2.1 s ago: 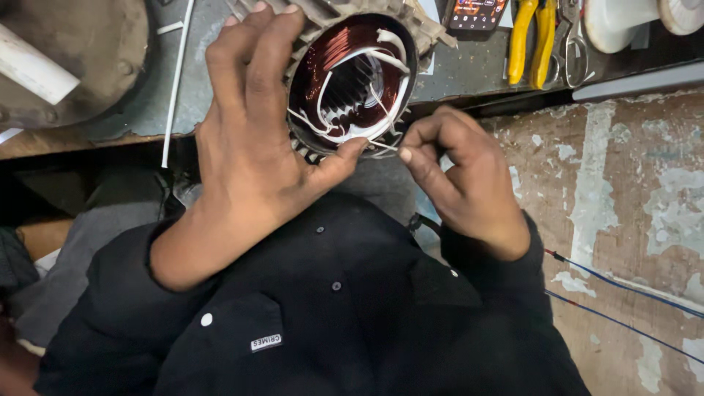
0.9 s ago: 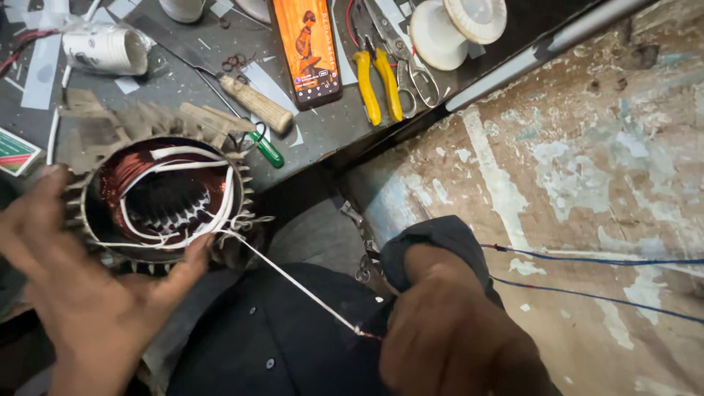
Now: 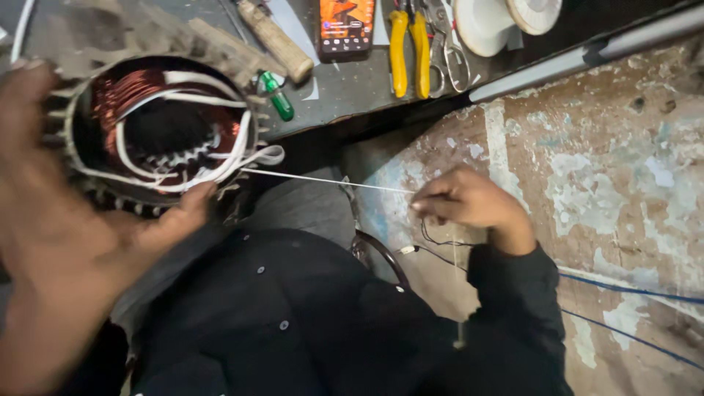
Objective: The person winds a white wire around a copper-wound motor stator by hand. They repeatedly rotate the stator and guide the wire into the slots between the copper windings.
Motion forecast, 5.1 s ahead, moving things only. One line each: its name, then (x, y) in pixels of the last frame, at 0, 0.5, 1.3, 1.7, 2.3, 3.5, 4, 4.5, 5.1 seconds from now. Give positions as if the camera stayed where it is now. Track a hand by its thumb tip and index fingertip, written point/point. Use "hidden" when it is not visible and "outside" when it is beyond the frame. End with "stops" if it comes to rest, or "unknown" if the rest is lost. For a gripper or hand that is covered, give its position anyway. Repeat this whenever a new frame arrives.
copper-wound motor stator in finned metal housing: (156, 116) (136, 114) (102, 97) (110, 99) (125, 96) (162, 101) (160, 102) (164, 103) (163, 78)
white binding wire with copper tip: (363, 186) (286, 263) (232, 266) (212, 268) (170, 282) (252, 254) (238, 228) (225, 249) (224, 186)
left hand: (199, 192)/(49, 95) (196, 191)/(1, 83) (180, 201)/(166, 170) (186, 186)/(179, 171) (177, 176)/(165, 152) (215, 189)/(180, 162) (212, 190)/(174, 164) (215, 186)/(180, 163) (222, 170)/(169, 162)
right hand: (422, 205)/(419, 205) (242, 202)/(250, 178) (259, 219)/(272, 233) (235, 238)/(261, 245) (219, 271)/(245, 260) (404, 322)/(388, 325) (341, 260)/(328, 263) (322, 314)/(313, 306) (321, 209)/(326, 203)

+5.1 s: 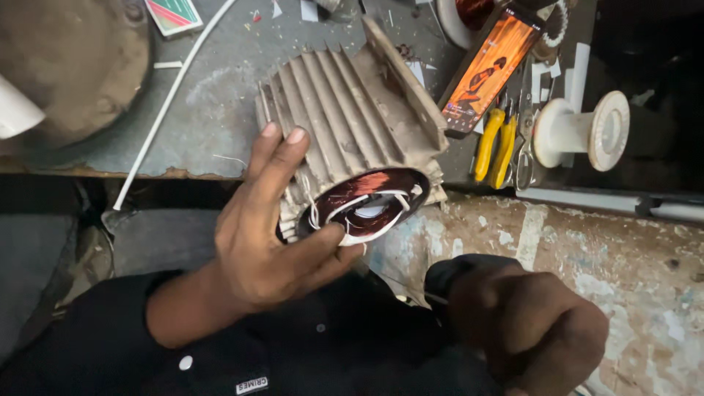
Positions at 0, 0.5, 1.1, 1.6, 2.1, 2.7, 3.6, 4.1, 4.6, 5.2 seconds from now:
copper-wound motor stator in finned metal housing: (350, 143) (346, 131) (344, 139) (358, 138) (357, 129) (352, 162) (363, 163) (365, 151) (343, 149) (339, 174)
white binding wire with copper tip: (396, 283) (392, 236) (406, 223) (380, 212) (375, 203) (400, 222) (326, 281) (340, 296) (394, 310) (425, 249)
left hand: (359, 239)/(327, 222) (358, 241)/(331, 222) (359, 241)/(334, 224) (364, 238)/(341, 212) (362, 233)/(342, 209) (371, 256)/(336, 224) (369, 255)/(333, 225) (361, 249)/(327, 218) (334, 230)/(316, 199) (339, 256)/(311, 219)
right hand: (523, 372)/(526, 366) (434, 215)/(443, 226) (400, 228)/(408, 228) (387, 202)/(388, 191) (372, 201)/(382, 189) (379, 270)/(401, 265) (337, 327)/(347, 312) (422, 328)/(429, 324) outside (472, 283)/(468, 280)

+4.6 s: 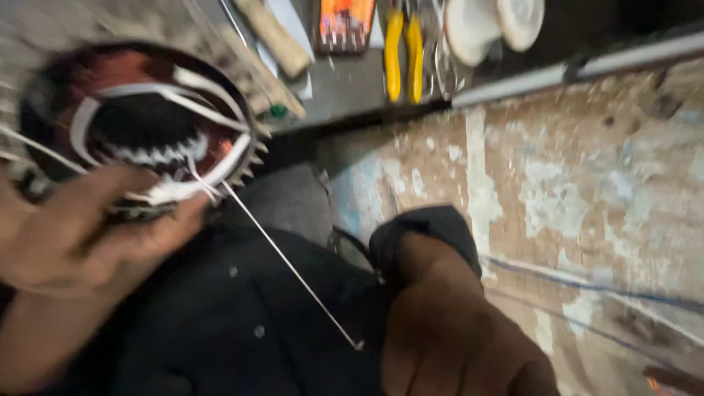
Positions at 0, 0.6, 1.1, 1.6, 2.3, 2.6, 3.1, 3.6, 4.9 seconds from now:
copper-wound motor stator in finned metal housing: (137, 99) (164, 132) (143, 126) (132, 121) (103, 97) (146, 85) (139, 69) (161, 72) (168, 105)
white binding wire with copper tip: (286, 262) (366, 181) (261, 283) (250, 312) outside (214, 304) (189, 297) (274, 259) (232, 298)
left hand: (185, 200)/(137, 172) (213, 226)/(157, 197) (206, 223)/(138, 203) (201, 233)/(195, 211) (178, 182)/(160, 155) (125, 161)/(146, 98) (210, 151)/(150, 90) (181, 128)/(142, 73) (229, 210)/(195, 192)
right hand: outside (424, 198)/(420, 196) (251, 216)/(248, 203) (276, 248)/(286, 264) (250, 275)/(266, 251) (181, 80)/(222, 110) (162, 21)/(214, 83) (209, 10)/(235, 59) outside/(328, 388)

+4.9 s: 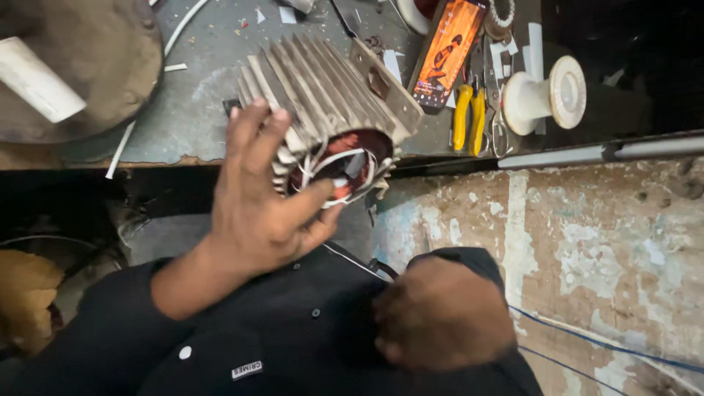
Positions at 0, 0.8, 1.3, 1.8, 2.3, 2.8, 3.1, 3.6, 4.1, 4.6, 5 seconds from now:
copper-wound motor stator in finned metal housing: (324, 119) (323, 115) (318, 119) (314, 115) (300, 108) (296, 107) (299, 110) (296, 107) (297, 104) (315, 114) (323, 115)
white binding wire with copper tip: (350, 261) (378, 284) (341, 248) (354, 237) (385, 178) (372, 188) (352, 198) (335, 244) (343, 247) (369, 189) (334, 211)
left hand: (336, 204)/(323, 183) (338, 202)/(327, 183) (341, 195)/(317, 181) (339, 191)/(291, 150) (334, 188)/(304, 148) (330, 185)/(303, 149) (331, 185)/(301, 149) (322, 178)/(297, 151) (323, 179)/(292, 144) (332, 187)/(291, 135) (342, 187)/(293, 134)
right hand: (436, 361)/(413, 348) (357, 230)/(362, 210) (388, 336)/(387, 327) (455, 276)/(450, 285) (400, 180)/(406, 183) (376, 189)/(380, 185) (361, 205)/(359, 193) (335, 184)/(343, 189) (335, 187)/(344, 183) (361, 225)/(371, 211) (352, 206)/(360, 194)

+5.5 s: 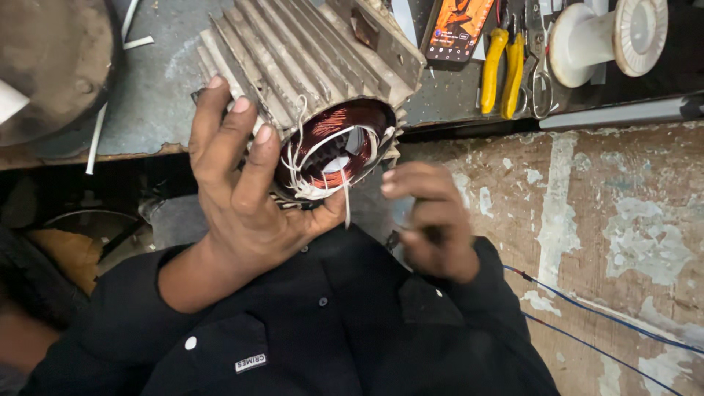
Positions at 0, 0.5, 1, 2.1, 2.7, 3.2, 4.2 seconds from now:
copper-wound motor stator in finned metal housing: (317, 99) (302, 102) (301, 106) (330, 109) (322, 85) (327, 104) (326, 80)
white binding wire with copper tip: (347, 200) (374, 229) (368, 212) (379, 262) (356, 250) (361, 274) (338, 283)
left hand: (348, 184)/(268, 131) (341, 197)/(325, 164) (332, 190)/(323, 155) (339, 190)/(325, 159) (339, 180)/(322, 153) (332, 183)/(312, 152) (367, 182)/(333, 93)
right hand: (400, 230)/(406, 224) (565, 359)/(535, 381) (528, 329)/(508, 329) (348, 193)/(363, 184) (394, 246)/(401, 244) (455, 260)/(438, 256) (422, 134)/(436, 150)

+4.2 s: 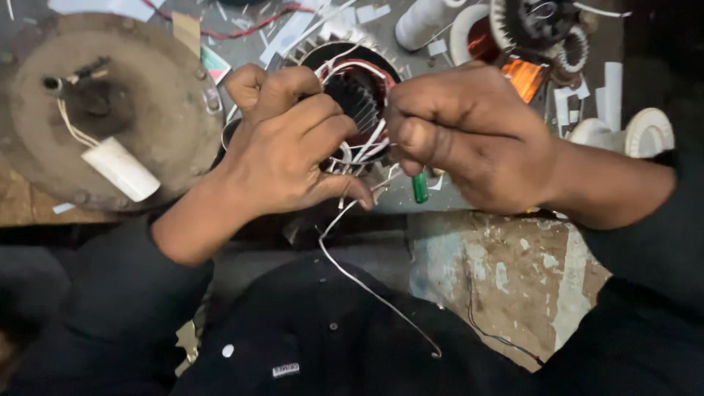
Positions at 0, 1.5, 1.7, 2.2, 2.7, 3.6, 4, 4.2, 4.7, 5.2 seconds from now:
copper-wound motor stator in finned metal housing: (347, 116) (390, 168) (391, 170) (397, 155) (400, 154) (410, 125) (381, 107) (377, 109) (372, 115) (364, 109)
white binding wire with copper tip: (336, 259) (381, 305) (463, 285) (485, 311) (447, 269) (419, 242) (412, 198) (411, 205) (410, 185) hidden
left hand: (373, 201)/(351, 125) (362, 210)/(363, 183) (360, 221)/(362, 193) (369, 214)/(370, 189) (372, 211)/(410, 149) (386, 189)/(415, 98) (380, 183)/(413, 133) (388, 184)/(411, 151) (391, 187)/(413, 159) (365, 201)/(406, 127)
right hand: (404, 128)/(423, 159) (519, 216)/(474, 222) (575, 279)/(555, 252) (571, 299)/(558, 283) (521, 354)/(494, 356) (484, 333)/(477, 308) (442, 203)/(457, 196) (432, 211)/(439, 202) (415, 204)/(425, 187) (371, 201)/(377, 183)

